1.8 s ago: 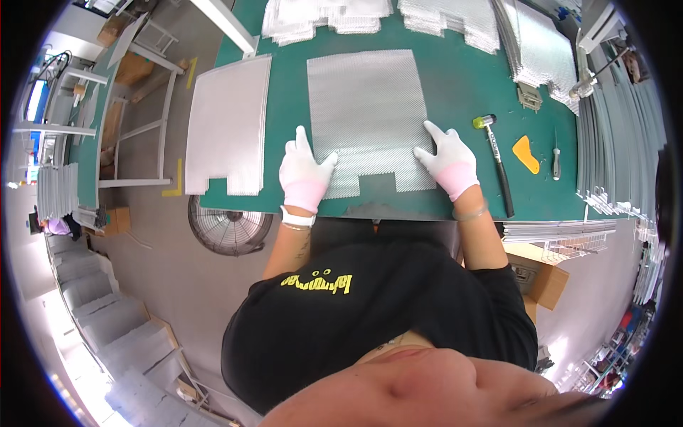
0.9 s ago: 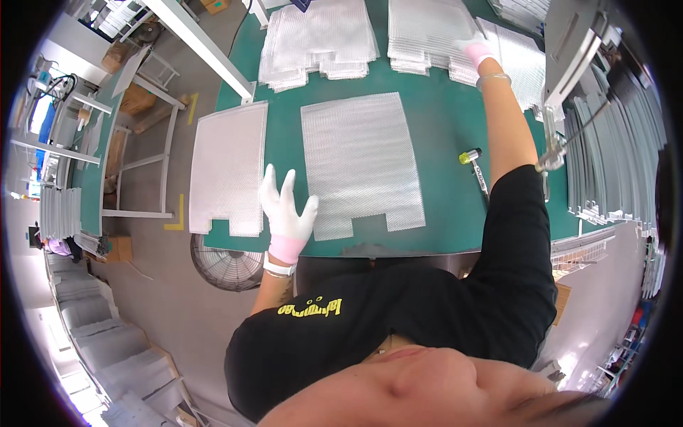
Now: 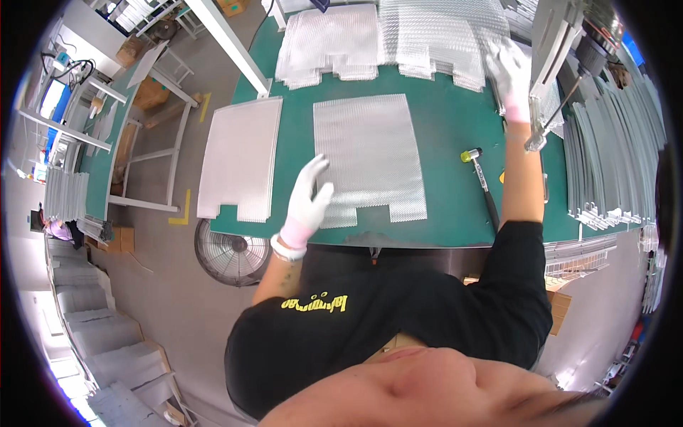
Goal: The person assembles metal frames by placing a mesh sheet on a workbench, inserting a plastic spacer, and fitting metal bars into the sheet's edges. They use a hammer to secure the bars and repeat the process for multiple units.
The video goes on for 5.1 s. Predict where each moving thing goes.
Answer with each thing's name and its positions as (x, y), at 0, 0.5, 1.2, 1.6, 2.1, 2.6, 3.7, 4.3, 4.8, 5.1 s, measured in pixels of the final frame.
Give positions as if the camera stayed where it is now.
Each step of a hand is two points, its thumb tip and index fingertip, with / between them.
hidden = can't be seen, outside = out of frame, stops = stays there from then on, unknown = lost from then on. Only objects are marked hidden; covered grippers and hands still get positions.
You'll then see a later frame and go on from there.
notched metal mesh sheet: (443, 32) (366, 147) (368, 156) (368, 157) (368, 159) (369, 158) (369, 158) (369, 158) (369, 158) hidden
notched metal mesh sheet: (331, 41) (331, 41) (331, 41) (331, 41) (331, 41) (331, 41) (335, 33) (357, 144) (365, 150) (367, 156)
left hand: (331, 185)/(324, 160) (334, 186)/(306, 159) (337, 191)/(313, 165) (337, 193)/(313, 169) (335, 189)/(320, 166) (319, 59)/(296, 46) (266, 46)/(271, 37) (317, 208)/(306, 183) (334, 193)/(307, 164) (335, 192)/(312, 164)
right hand: (501, 52)/(501, 37) (423, 188)/(428, 163) (418, 194)/(421, 176) (416, 198)/(421, 179) (417, 197)/(422, 179) (434, 180)/(437, 163) (444, 195)/(445, 182) (436, 190)/(426, 171) (416, 194)/(422, 171) (412, 194)/(418, 174)

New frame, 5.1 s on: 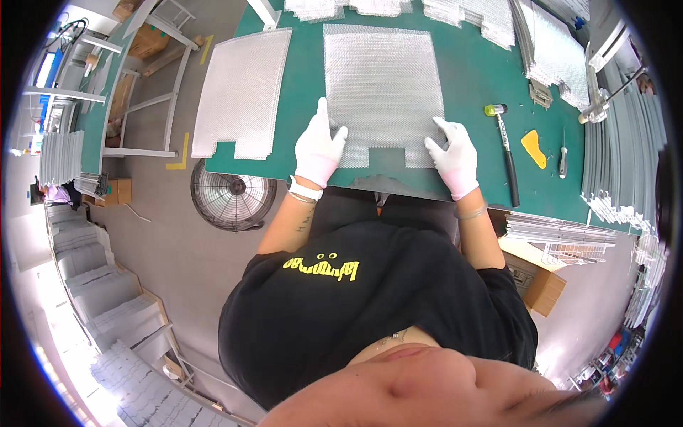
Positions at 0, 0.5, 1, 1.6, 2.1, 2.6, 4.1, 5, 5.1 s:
notched metal mesh sheet: (557, 48) (557, 48) (557, 48) (562, 51) (565, 49) (391, 84) (389, 108) (383, 143) (385, 143)
gray-green plastic spacer: (541, 94) (541, 94) (541, 94) (541, 94) (541, 94) (541, 94) (541, 91) (503, 139) (472, 165)
left hand: (344, 131)/(321, 100) (345, 131)/(321, 101) (339, 130)/(315, 95) (333, 132)/(320, 103) (364, 144)/(364, 113) (333, 126)/(325, 100) (358, 147)/(353, 112) (361, 198)/(370, 198) (361, 198)/(369, 198)
right hand: (429, 141)/(437, 120) (429, 143)/(435, 123) (434, 140)/(438, 124) (543, 52)/(557, 55) (573, 87)/(586, 82) (450, 145)/(470, 105) (544, 100)/(544, 90) (502, 142)/(507, 138) (476, 172)/(481, 167)

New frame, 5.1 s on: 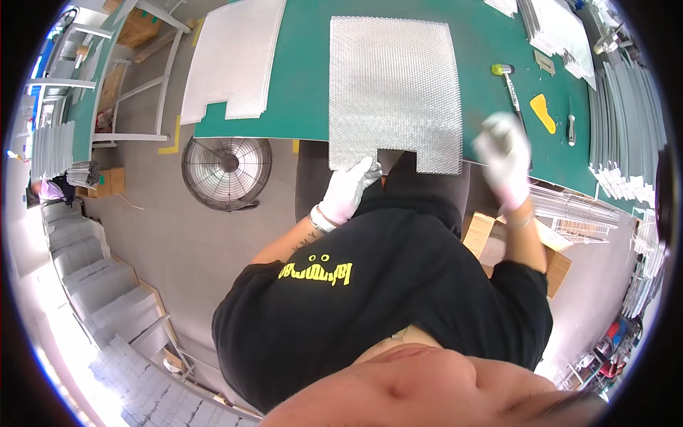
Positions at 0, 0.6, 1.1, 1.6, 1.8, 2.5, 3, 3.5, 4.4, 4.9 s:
notched metal mesh sheet: (395, 93) (400, 93) (403, 90) (403, 90) (403, 90) (417, 112) (416, 111) (419, 104) (425, 58) (425, 58)
gray-green plastic spacer: (486, 126) (397, 173) (396, 176) (400, 168) (399, 168) (445, 187) (445, 184) (433, 171) (408, 104) (408, 104)
long bendable metal frame bar: hidden hidden hidden hidden hidden hidden hidden hidden (492, 206) (448, 185)
left hand: (365, 160)/(374, 162) (371, 158)/(381, 164) (382, 166)/(389, 171) (375, 207)/(382, 193) (403, 156)/(415, 131) (434, 172)/(449, 135) (432, 171)/(448, 136) (423, 154)/(444, 124) (440, 210)/(450, 181) (218, 114)/(261, 117)
right hand: (489, 135)/(495, 129) (402, 172)/(393, 170) (425, 164)/(414, 165) (411, 172)/(396, 171) (408, 164)/(390, 163) (449, 175)/(443, 173) (447, 172)/(439, 173) (417, 174)/(408, 175) (465, 193)/(459, 203) (596, 258)/(595, 248)

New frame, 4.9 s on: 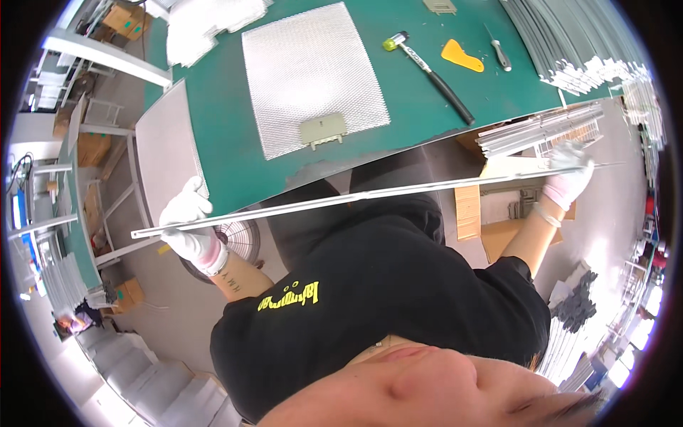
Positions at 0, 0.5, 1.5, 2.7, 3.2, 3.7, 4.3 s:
notched metal mesh sheet: (313, 78) (313, 78) (313, 78) (311, 73) (307, 67) (283, 39) outside
gray-green plastic spacer: (322, 129) (322, 129) (322, 129) (323, 117) (331, 114) (322, 148) (258, 67)
long bendable metal frame bar: (368, 195) (414, 240) (415, 215) (427, 200) (424, 207) (408, 216) (331, 160)
left hand: (161, 237)/(195, 220) (239, 187)/(259, 202) (382, 156)/(383, 138) (379, 136)/(390, 123) (252, 131)/(261, 111) (238, 186)/(192, 155) (161, 114)/(156, 112)
right hand: (589, 158)/(584, 149) (422, 10)/(401, 16) (401, 144)/(403, 112) (381, 94)/(375, 94) (390, 98)/(379, 76) (401, 127)/(392, 97) (372, 20)/(405, 43)

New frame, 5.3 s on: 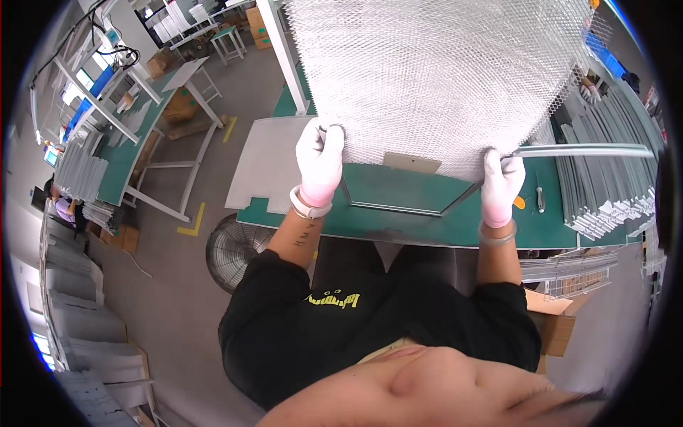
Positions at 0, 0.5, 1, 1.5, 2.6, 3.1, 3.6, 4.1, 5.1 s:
notched metal mesh sheet: (432, 75) (415, 92) (409, 128) (407, 164) (411, 200) (406, 267) (423, 197) (410, 258) (417, 169)
gray-green plastic spacer: (412, 163) (408, 172) (400, 195) (397, 208) (398, 197) (400, 218) (403, 193) (397, 216) (400, 196)
long bendable metal frame bar: (427, 212) (430, 212) (428, 205) (425, 205) (424, 181) (434, 206) (435, 178) (432, 201) (437, 185)
left hand: (336, 128)/(339, 123) (337, 139)/(337, 126) (342, 148)/(340, 128) (346, 179)/(348, 156) (330, 266)/(355, 257) (378, 235)/(388, 224) (356, 243)/(351, 236) (355, 236)/(366, 220) (332, 163)/(341, 149)
right hand: (488, 150)/(493, 169) (476, 156)/(485, 171) (486, 149)/(488, 145) (471, 180)/(470, 164) (510, 227)/(513, 240) (502, 305)/(505, 287) (513, 218)/(510, 221) (501, 306)/(506, 282) (491, 154)/(541, 131)

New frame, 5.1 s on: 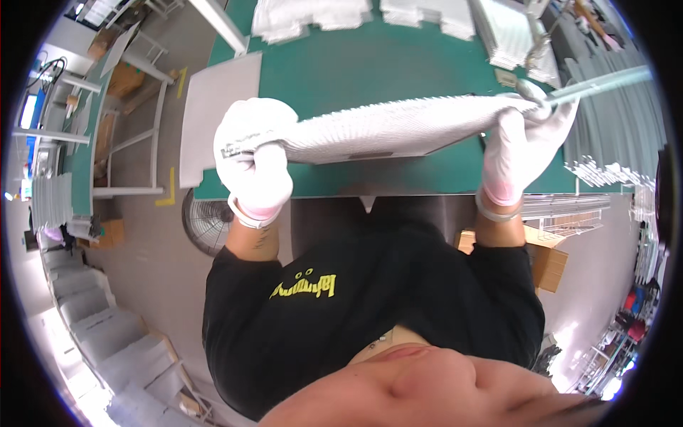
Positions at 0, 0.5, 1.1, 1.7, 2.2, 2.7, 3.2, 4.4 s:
notched metal mesh sheet: (390, 133) (374, 121) (359, 138) (355, 117) (347, 118) (354, 123) (344, 72) (322, 99)
gray-green plastic spacer: (370, 156) (369, 168) (354, 177) (345, 175) (344, 176) (349, 176) hidden (253, 98)
long bendable metal frame bar: (422, 155) (431, 169) (413, 178) (400, 178) (400, 179) (405, 179) (419, 40) (280, 65)
mallet with yellow-green head and black grip: (481, 135) (481, 135) (481, 135) (481, 135) (481, 135) (481, 135) (481, 135) (512, 146)
left hand: (265, 137)/(271, 118) (272, 111)/(261, 89) (288, 118)/(239, 86) (269, 80)/(238, 56) (258, 85)/(244, 67) (268, 89)/(246, 69) (266, 25)/outside (452, 123)/(442, 60)
right hand: (499, 105)/(564, 80) (502, 102)/(481, 67) (435, 110)/(385, 93) (435, 83)/(374, 53) (434, 86)/(372, 57) (435, 94)/(378, 64) (480, 159)/(497, 138) (532, 204)/(529, 164)

